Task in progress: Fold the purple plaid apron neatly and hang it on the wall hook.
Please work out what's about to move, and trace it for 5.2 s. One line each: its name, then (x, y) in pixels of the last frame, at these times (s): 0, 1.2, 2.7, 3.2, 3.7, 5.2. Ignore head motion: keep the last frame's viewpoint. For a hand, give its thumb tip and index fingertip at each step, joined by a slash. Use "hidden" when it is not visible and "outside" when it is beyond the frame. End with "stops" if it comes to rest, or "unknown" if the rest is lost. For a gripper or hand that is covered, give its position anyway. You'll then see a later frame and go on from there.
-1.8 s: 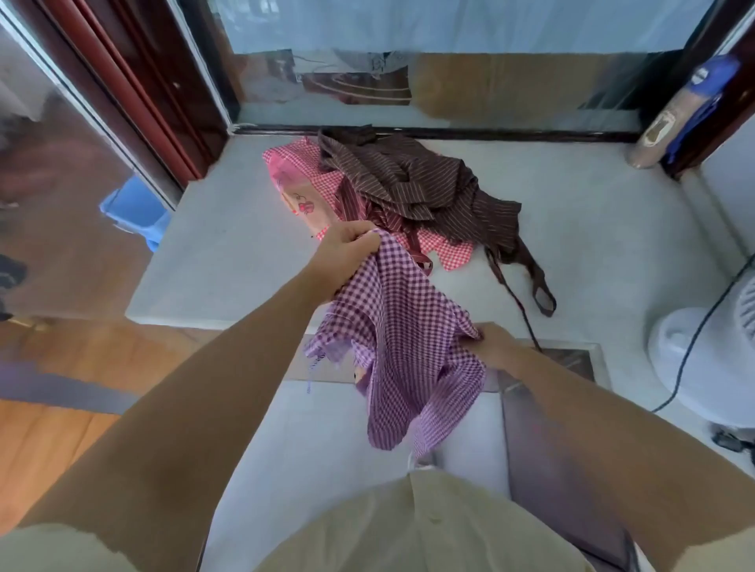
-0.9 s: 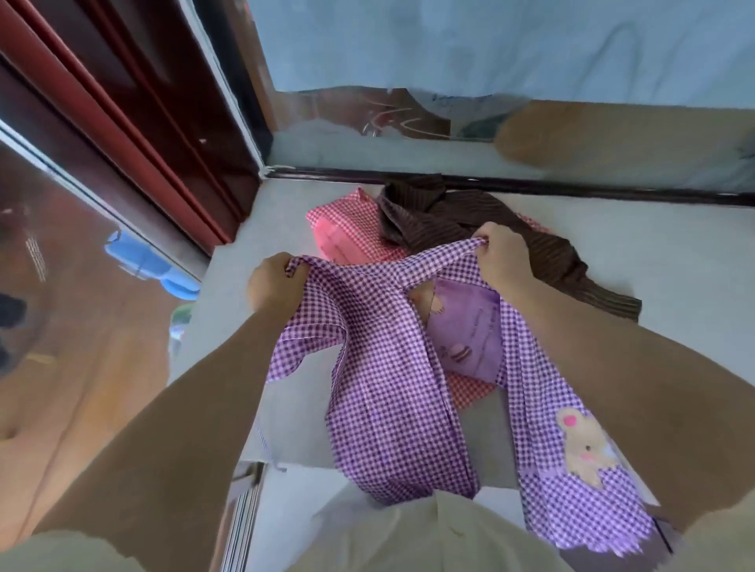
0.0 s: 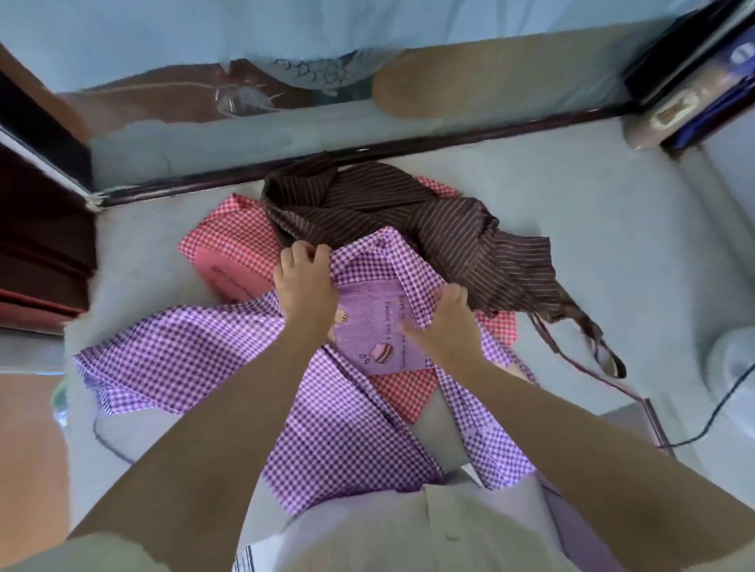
purple plaid apron: (352, 360) (432, 311) (495, 310) (511, 300) (527, 301) (534, 302)
left hand: (327, 282)/(320, 251) (405, 257)/(391, 237) (545, 225)/(543, 211) (555, 220)/(550, 212) (580, 224)/(576, 208) (598, 228)/(582, 219)
right hand: (402, 317)/(438, 302) (557, 254)/(552, 224) (603, 251)/(606, 248) (596, 230)/(602, 231) (631, 220)/(633, 223) (624, 319)/(595, 312)

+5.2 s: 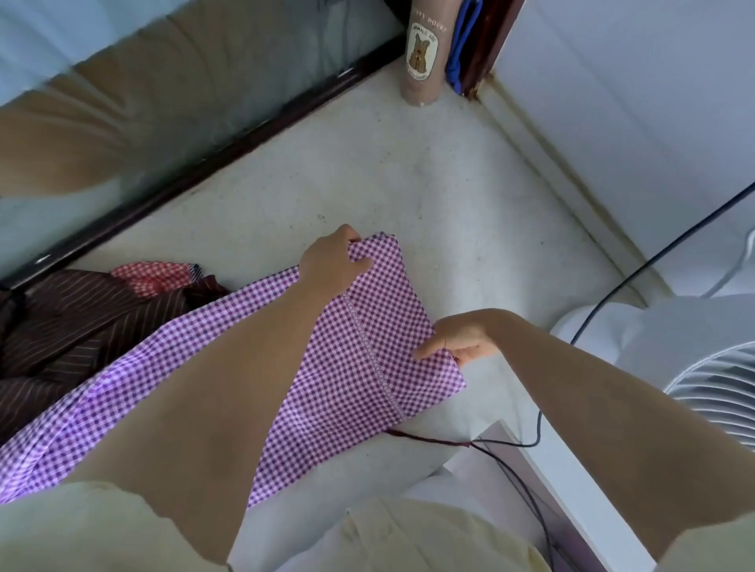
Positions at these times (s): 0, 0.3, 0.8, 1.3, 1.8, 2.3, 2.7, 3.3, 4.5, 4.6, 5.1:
purple plaid apron: (307, 383) (317, 386) (315, 371) (309, 371) (195, 369) (228, 329) (300, 368) (300, 371) (307, 379) (306, 381) (312, 378)
left hand: (369, 251)/(356, 240) (355, 246)/(348, 244) (343, 229)/(335, 226) (335, 225)/(329, 219) (306, 288)/(303, 272) (347, 244)/(337, 216) (349, 224)/(344, 229) (359, 218)/(343, 222) (358, 240)/(357, 230) (362, 247)/(365, 234) (380, 282)/(372, 221)
right hand: (416, 366)/(406, 347) (414, 363)/(408, 342) (407, 332)/(408, 323) (405, 328)/(412, 320) (383, 255)/(396, 246) (404, 270)/(405, 270) (393, 252)/(395, 246) (408, 298)/(399, 296) (403, 305)/(401, 320) (403, 328)/(404, 328) (414, 330)/(417, 325)

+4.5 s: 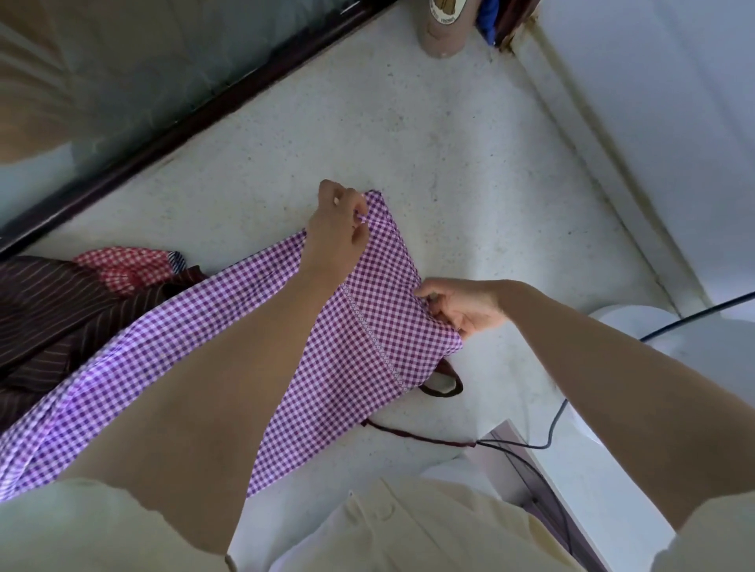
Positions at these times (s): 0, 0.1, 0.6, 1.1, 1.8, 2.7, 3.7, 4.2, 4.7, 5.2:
purple plaid apron: (307, 383) (305, 384) (312, 377) (312, 379) (227, 420) (190, 426) (171, 387) (169, 405) (179, 442) (139, 469)
left hand: (362, 226)/(362, 214) (367, 234)/(371, 219) (386, 273)/(379, 203) (387, 274)/(380, 202) (192, 335)/(180, 307) (134, 290)/(141, 312) (285, 290)/(254, 249) (252, 308)/(221, 271) (148, 368)/(121, 335) outside
right hand: (412, 303)/(408, 316) (412, 328)/(411, 322) (423, 329)/(425, 318) (411, 290)/(424, 286) (312, 301)/(316, 250) (307, 309)/(312, 246) (313, 260)/(313, 217) (299, 280)/(295, 239) (167, 364)/(143, 321) (148, 390)/(131, 344)

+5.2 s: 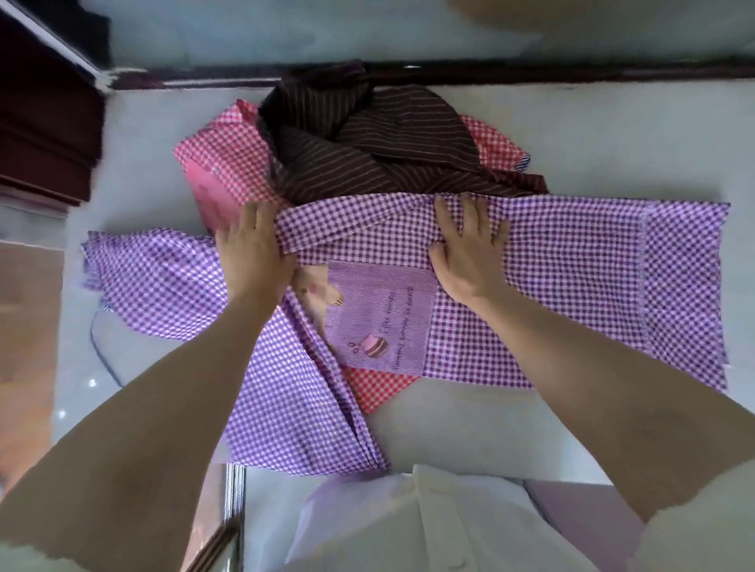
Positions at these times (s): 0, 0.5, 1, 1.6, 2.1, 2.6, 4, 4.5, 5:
purple plaid apron: (389, 295) (369, 281) (367, 275) (403, 285) (459, 286) (509, 280) (413, 271) (399, 254) (397, 250)
left hand: (283, 251)/(273, 221) (337, 209)/(318, 181) (296, 178)/(287, 162) (428, 261)/(416, 208) (495, 311)/(487, 255) (529, 280)/(523, 252) (217, 291)/(197, 273) (258, 227)/(235, 187) (213, 200)/(215, 192)
right hand: (437, 242)/(443, 201) (420, 240)/(433, 193) (419, 240)/(430, 196) (438, 307)/(446, 268) (542, 323)/(555, 284) (561, 283)/(574, 249) (390, 213)/(386, 215) (361, 160)/(353, 168) (343, 193)/(362, 205)

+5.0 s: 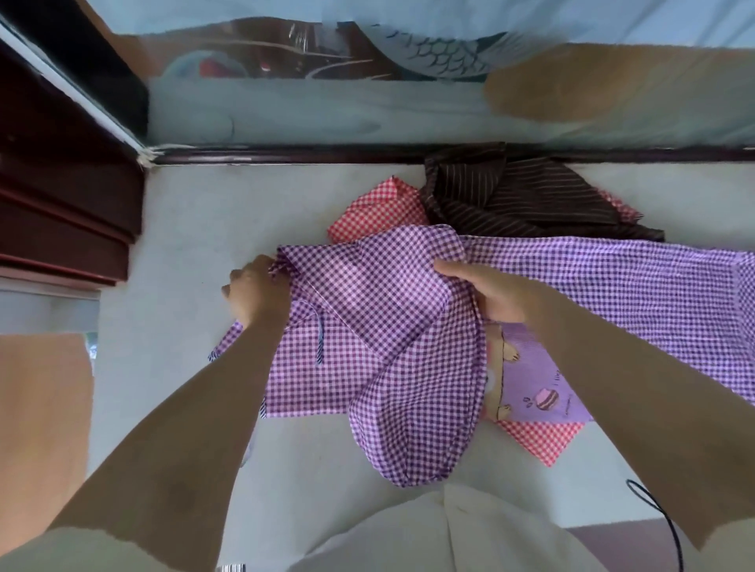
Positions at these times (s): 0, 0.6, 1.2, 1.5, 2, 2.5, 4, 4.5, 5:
purple plaid apron: (472, 318) (495, 342) (528, 333) (529, 332) (541, 328) (532, 327) (544, 335) (517, 342) (514, 334)
left hand: (274, 274)/(271, 264) (331, 336)/(319, 311) (362, 315)/(339, 327) (370, 331)/(375, 342) (389, 331)/(390, 335) (376, 328)/(370, 327) (308, 398)/(287, 397) (255, 413)/(252, 417) (386, 359)/(365, 328)
right hand: (429, 271)/(428, 275) (476, 421)/(458, 396) (589, 304)/(604, 288) (558, 390)/(566, 423) (624, 346)/(623, 357) (561, 329)/(583, 287) (455, 361)/(456, 312) (452, 384)/(458, 324) (505, 336)/(510, 298)

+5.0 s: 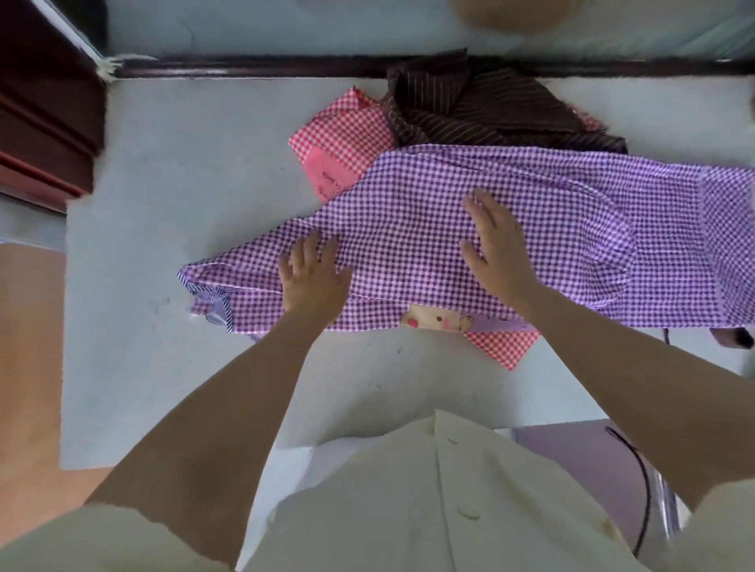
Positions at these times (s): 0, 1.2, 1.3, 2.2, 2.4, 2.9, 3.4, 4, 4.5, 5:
purple plaid apron: (472, 236) (502, 234) (510, 231) (499, 232) (499, 229) (476, 241) (499, 237) (618, 224) (622, 234) (558, 223)
left hand: (349, 266)/(330, 240) (469, 216)/(457, 181) (469, 216)/(457, 182) (435, 224)/(415, 189) (355, 281)/(318, 255) (320, 307)/(323, 312) (322, 270)/(289, 274) (554, 233)/(550, 202) (518, 217)/(474, 198) (426, 215)/(411, 212)
right hand: (463, 238)/(469, 201) (592, 213)/(615, 198) (583, 206)/(609, 185) (537, 233)/(554, 205) (530, 221)/(550, 188) (411, 263)/(429, 220) (432, 245)/(439, 214) (595, 192)/(563, 191) (635, 244)/(632, 234) (558, 242)/(560, 229)

